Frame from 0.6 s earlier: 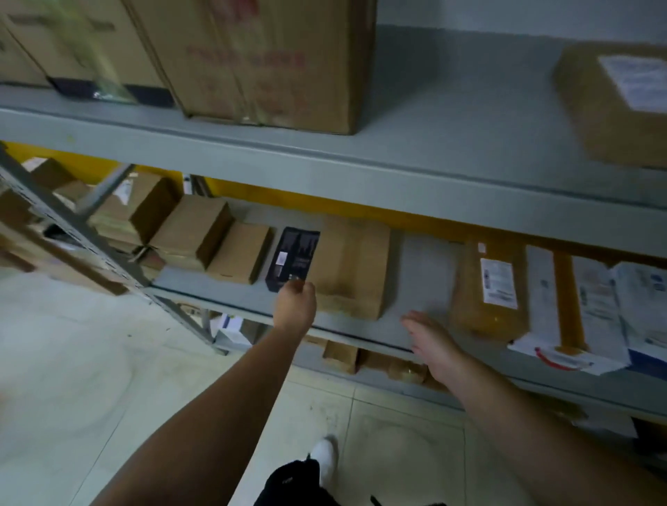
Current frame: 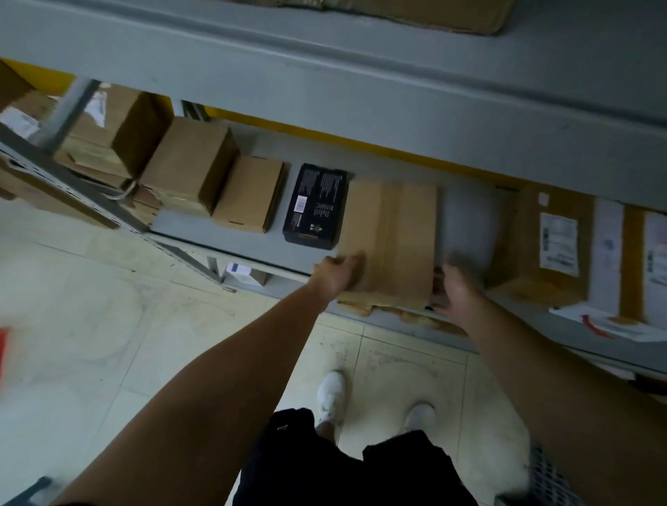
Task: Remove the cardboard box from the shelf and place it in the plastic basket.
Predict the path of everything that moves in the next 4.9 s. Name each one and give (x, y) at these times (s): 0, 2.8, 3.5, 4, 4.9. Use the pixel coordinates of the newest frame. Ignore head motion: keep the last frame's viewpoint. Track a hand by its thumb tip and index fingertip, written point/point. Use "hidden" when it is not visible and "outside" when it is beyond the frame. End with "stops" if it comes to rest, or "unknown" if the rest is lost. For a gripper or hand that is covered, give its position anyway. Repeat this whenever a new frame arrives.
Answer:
cardboard box with yellowish tape: (388, 242) outside outside (612, 451) (602, 451)
left hand: (364, 246)/(344, 263) (589, 417)/(576, 419) outside (591, 426)/(597, 425) outside
right hand: (437, 263)/(424, 272) outside outside (600, 450)/(592, 452) outside

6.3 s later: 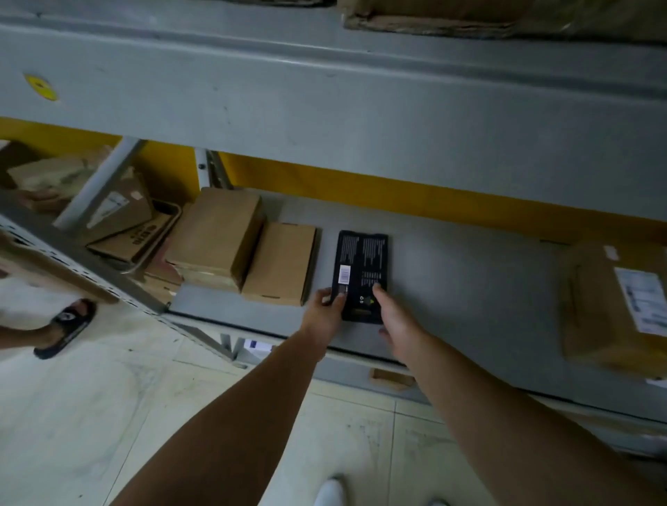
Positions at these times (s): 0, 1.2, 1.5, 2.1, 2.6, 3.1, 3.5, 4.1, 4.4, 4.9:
small black box: (361, 275) (455, 412) outside outside outside outside outside stops
left hand: (344, 294)/(338, 292) (464, 470)/(460, 430) outside outside outside outside outside outside outside outside/(269, 502)
right hand: (372, 288)/(370, 300) outside/(530, 455) outside outside outside outside outside outside outside (405, 491)/(397, 476)

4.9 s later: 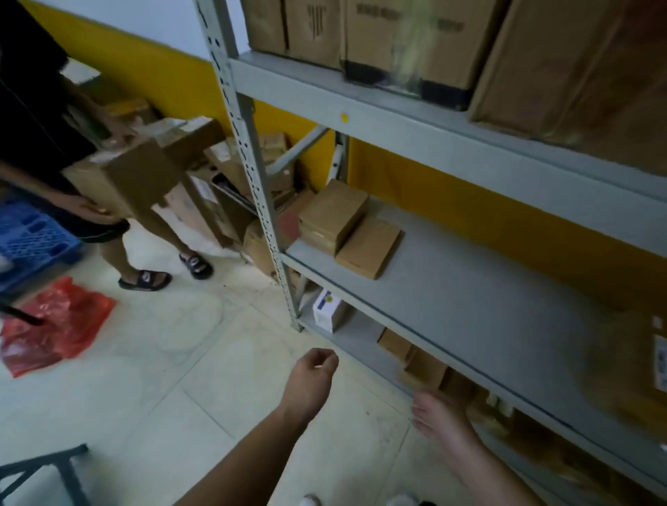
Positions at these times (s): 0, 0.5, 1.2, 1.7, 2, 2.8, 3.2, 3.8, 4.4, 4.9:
flat brown cardboard box with red stickers: (369, 246) (369, 246) (364, 238) (375, 258) (372, 268) (291, 230) (270, 215) (326, 275) outside outside
left hand: (332, 356)/(337, 357) (334, 250)/(327, 258) (340, 242)/(339, 260) (347, 269)/(333, 255) (348, 270)/(340, 279) (244, 189)/(278, 203) (223, 178)/(258, 194) (312, 249)/(329, 256) outside outside
right hand: (416, 399)/(413, 394) (370, 256)/(371, 264) (375, 248)/(386, 262) (381, 244)/(402, 243) (367, 263)/(372, 266) (287, 223)/(299, 207) (278, 189)/(277, 185) (343, 263)/(348, 266) outside outside

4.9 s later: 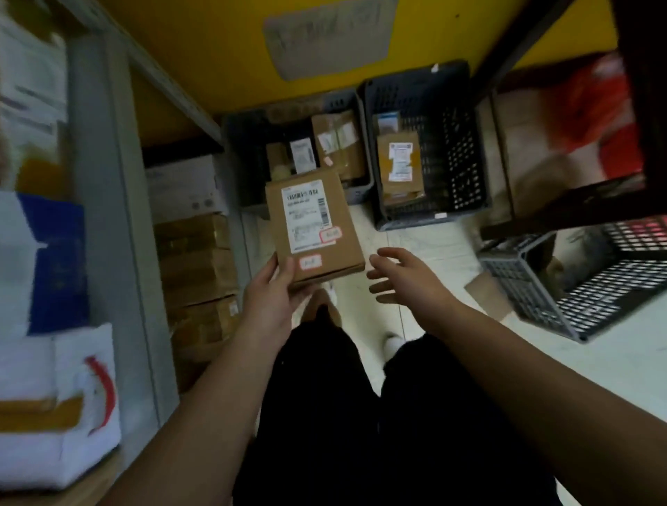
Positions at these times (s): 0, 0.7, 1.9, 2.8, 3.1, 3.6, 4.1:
flat brown cardboard box with red stickers: (314, 226) (340, 131) hidden hidden hidden hidden hidden
left hand: (290, 263)/(294, 253) (334, 152)/(333, 148) outside outside outside outside outside
right hand: (370, 256)/(375, 252) (346, 153)/(346, 150) outside outside outside outside unknown

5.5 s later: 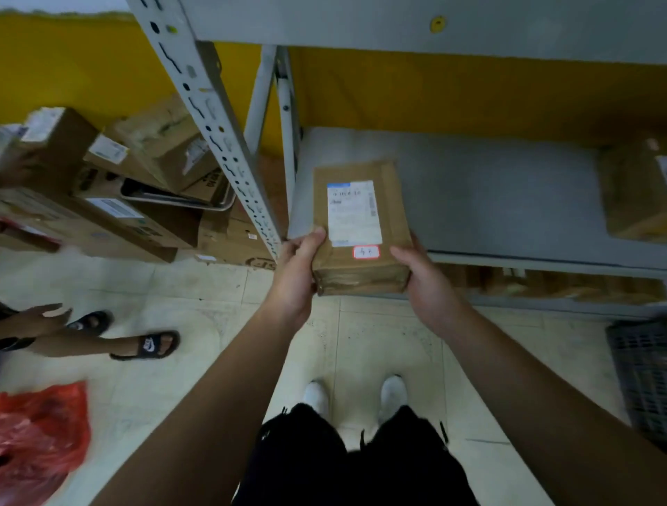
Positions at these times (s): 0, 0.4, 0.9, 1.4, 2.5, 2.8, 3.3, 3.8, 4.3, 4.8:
thick taped cardboard box with blue-white label: (360, 225) (343, 198) (337, 240) hidden hidden hidden hidden hidden hidden hidden
left hand: (325, 231)/(321, 236) (318, 204)/(326, 205) (317, 283)/(323, 285) (319, 287)/(318, 283) (311, 279)/(323, 277) (315, 278)/(320, 273) (318, 278)/(319, 274) (323, 278)/(313, 279) (389, 312)/(387, 305) (399, 267)/(381, 263)
right hand: (388, 246)/(384, 225) (352, 218)/(348, 213) (386, 264)/(391, 254) (356, 285)/(352, 287) (356, 274)/(361, 262) (361, 270)/(363, 259) (357, 273)/(353, 271) (358, 275)/(357, 273) (414, 307)/(415, 302) (408, 277)/(418, 269)

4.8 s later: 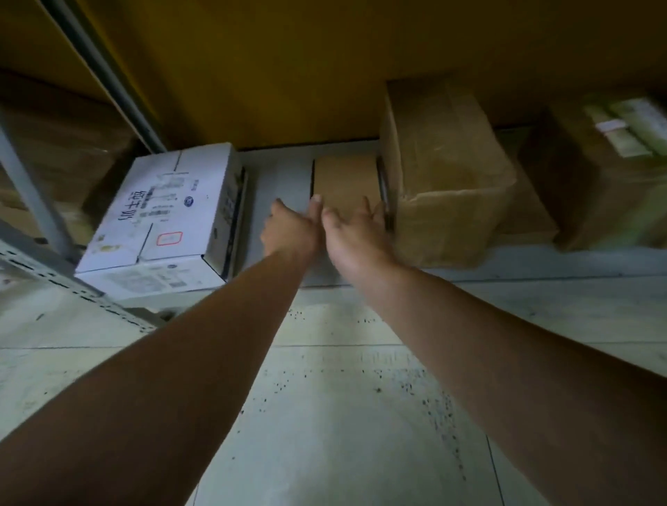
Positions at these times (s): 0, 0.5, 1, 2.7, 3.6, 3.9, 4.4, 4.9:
flat brown cardboard box with red stickers: (347, 186) (343, 194) (315, 206) hidden hidden hidden hidden hidden
left hand: (316, 193)/(280, 202) (308, 222)/(305, 237) (312, 229)/(293, 229) unknown
right hand: (331, 202)/(367, 192) (345, 201)/(378, 191) (312, 217)/(318, 243) unknown

